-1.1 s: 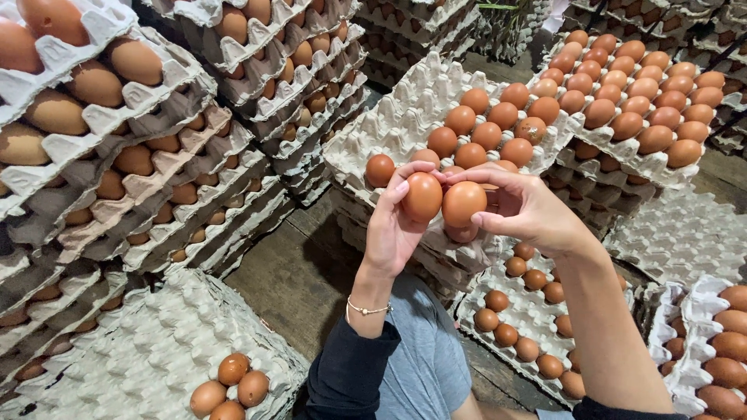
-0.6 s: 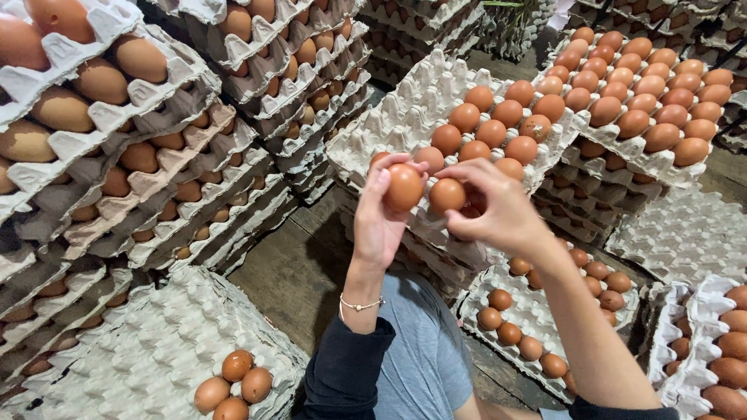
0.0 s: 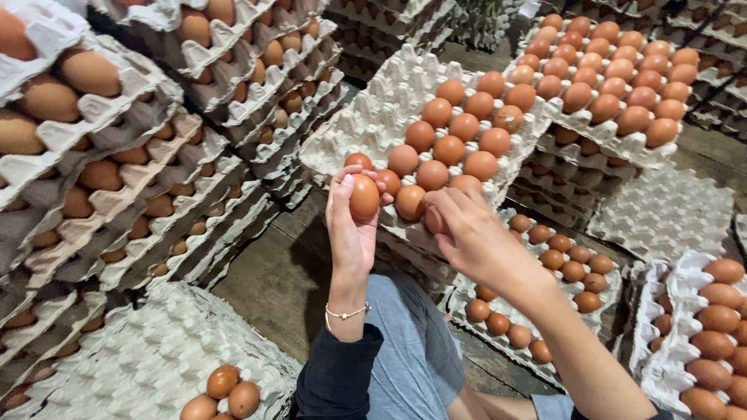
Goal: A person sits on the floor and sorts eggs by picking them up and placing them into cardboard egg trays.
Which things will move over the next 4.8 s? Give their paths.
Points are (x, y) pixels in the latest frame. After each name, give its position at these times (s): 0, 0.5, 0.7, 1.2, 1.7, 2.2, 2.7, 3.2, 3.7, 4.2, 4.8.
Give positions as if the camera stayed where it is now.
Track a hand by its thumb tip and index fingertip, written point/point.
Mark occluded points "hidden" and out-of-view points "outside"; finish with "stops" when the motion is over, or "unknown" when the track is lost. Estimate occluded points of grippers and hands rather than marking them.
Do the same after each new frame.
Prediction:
brown egg: (363, 197) (492, 250) (599, 295) outside outside outside stops
dark brown egg: (497, 324) (497, 324) (497, 324) (497, 324) (497, 324) (497, 324) (497, 324) (490, 304) (497, 296) stops
left hand: (348, 178)/(359, 166) (489, 232)/(481, 204) (590, 276)/(568, 233) (512, 294)/(511, 285) (489, 274)/(483, 262) (487, 280)/(478, 269) (468, 277)/(464, 263) (450, 285)/(450, 275) (454, 288)/(451, 271) (469, 296)/(465, 275) (476, 286)/(465, 280)
right hand: (438, 238)/(424, 198) (506, 280)/(514, 218) (584, 318)/(600, 260) outside outside outside (559, 309)/(557, 291) (496, 319)/(492, 297) (485, 314)/(494, 293) (487, 308)/(491, 283) (540, 289)/(538, 276)

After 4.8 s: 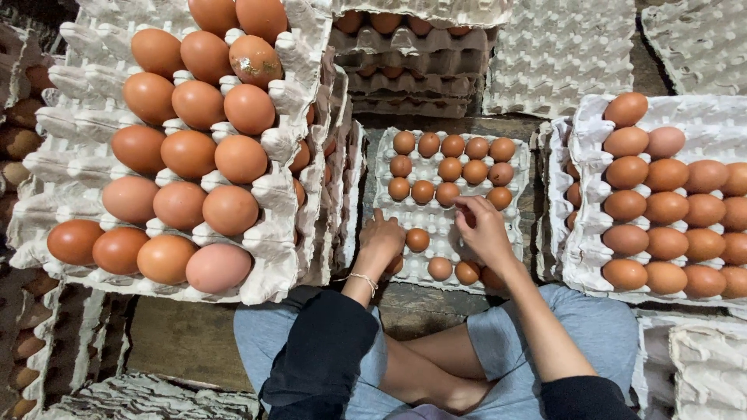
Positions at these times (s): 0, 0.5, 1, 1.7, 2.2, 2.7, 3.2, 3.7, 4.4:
brown egg: (404, 142) (404, 142) (404, 142) (397, 147) (444, 177) (450, 218) (432, 215) stops
brown egg: (502, 149) (502, 149) (502, 149) (502, 149) (502, 149) (502, 149) (502, 149) (510, 156) (479, 214)
left hand: (401, 230)/(391, 225) (403, 221)/(390, 216) (396, 228)/(385, 223) (396, 215)/(384, 196) (416, 178)/(426, 170) (464, 220)/(455, 208) (441, 209)/(440, 209) (425, 193)/(442, 196) (436, 199)/(443, 200)
right hand: (460, 214)/(453, 201) (504, 204)/(516, 193) (491, 215)/(508, 200) (406, 164)/(393, 144) (454, 195)/(437, 165) (437, 245)/(441, 210) (489, 173)/(503, 150) (520, 151)/(505, 139) (504, 211)/(471, 193)

